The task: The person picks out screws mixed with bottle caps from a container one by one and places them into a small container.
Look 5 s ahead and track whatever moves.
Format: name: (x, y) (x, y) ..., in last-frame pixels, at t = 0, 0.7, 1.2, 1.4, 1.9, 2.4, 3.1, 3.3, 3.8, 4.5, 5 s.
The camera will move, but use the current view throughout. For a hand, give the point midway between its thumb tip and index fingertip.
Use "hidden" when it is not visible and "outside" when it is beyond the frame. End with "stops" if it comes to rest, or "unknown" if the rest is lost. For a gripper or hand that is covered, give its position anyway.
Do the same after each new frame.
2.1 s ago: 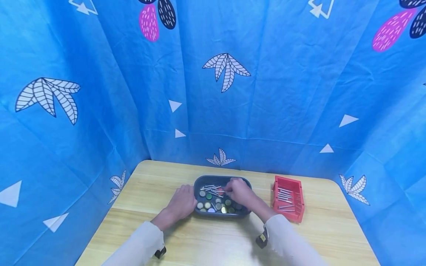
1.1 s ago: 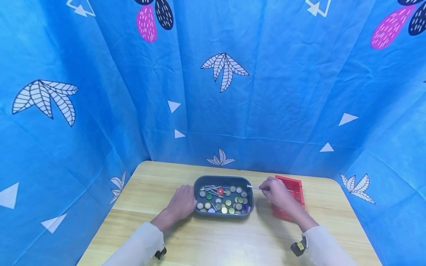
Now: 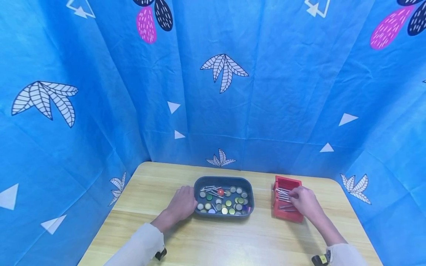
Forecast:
right hand: (289, 198) (292, 198) (289, 198) (289, 198) (286, 192) (251, 190) (218, 203) (214, 207) (213, 208) (214, 209) (217, 205)

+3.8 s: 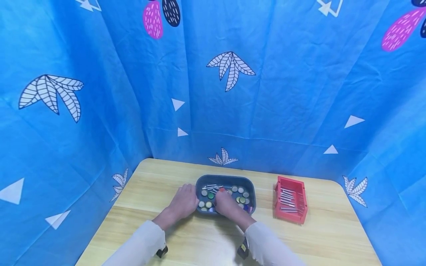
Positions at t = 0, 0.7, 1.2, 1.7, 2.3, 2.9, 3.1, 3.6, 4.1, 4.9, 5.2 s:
long silver screw: hidden hidden (219, 202) (242, 191) (269, 187) (287, 188) (287, 189) (286, 190) hidden hidden hidden
right hand: (215, 208) (216, 208) (219, 204) (242, 192) (269, 189) (286, 189) (288, 191) (289, 192) (288, 194) (261, 179) (243, 181)

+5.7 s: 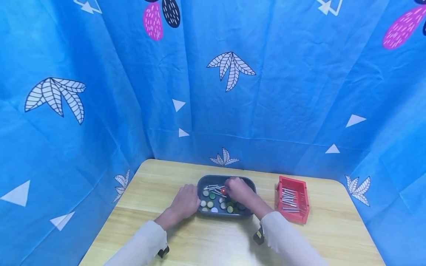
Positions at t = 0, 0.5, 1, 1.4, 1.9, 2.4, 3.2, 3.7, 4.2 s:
long silver screw: hidden hidden hidden (218, 192) (226, 191) (243, 185) (281, 186) (290, 189) (288, 191)
right hand: (224, 190) (218, 194) (218, 196) (220, 197) (225, 194) (242, 187) (281, 188) (291, 192) (290, 195)

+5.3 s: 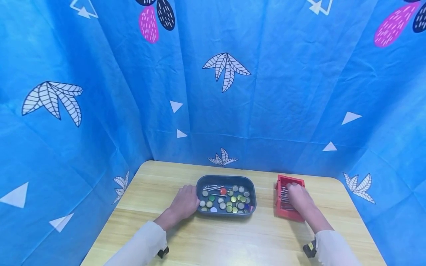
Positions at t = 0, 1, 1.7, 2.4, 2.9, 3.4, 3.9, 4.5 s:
long silver screw: (218, 195) (218, 195) (218, 195) (217, 195) (216, 194) (218, 193) (225, 190) (239, 188)
right hand: (287, 190) (235, 188) (219, 197) (219, 198) (221, 198) (219, 195) (227, 192) (241, 190)

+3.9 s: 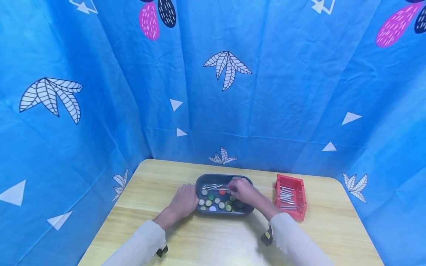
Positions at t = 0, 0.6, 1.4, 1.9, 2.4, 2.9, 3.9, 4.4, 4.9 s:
long silver screw: (224, 189) (239, 187) (264, 186) (280, 188) (286, 187) (288, 186) hidden hidden hidden
right hand: (226, 191) (241, 189) (270, 190) (282, 191) (289, 190) (292, 190) (290, 193) (283, 183) (254, 177)

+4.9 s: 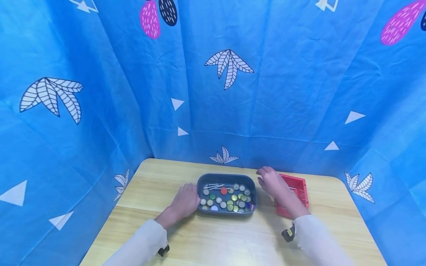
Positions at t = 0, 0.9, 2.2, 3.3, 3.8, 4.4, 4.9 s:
long silver screw: (219, 186) (219, 186) (220, 187) (226, 186) (237, 185) (258, 184) (274, 184)
right hand: (256, 177) (227, 185) (223, 193) (230, 188) (241, 187) (262, 187) (279, 188)

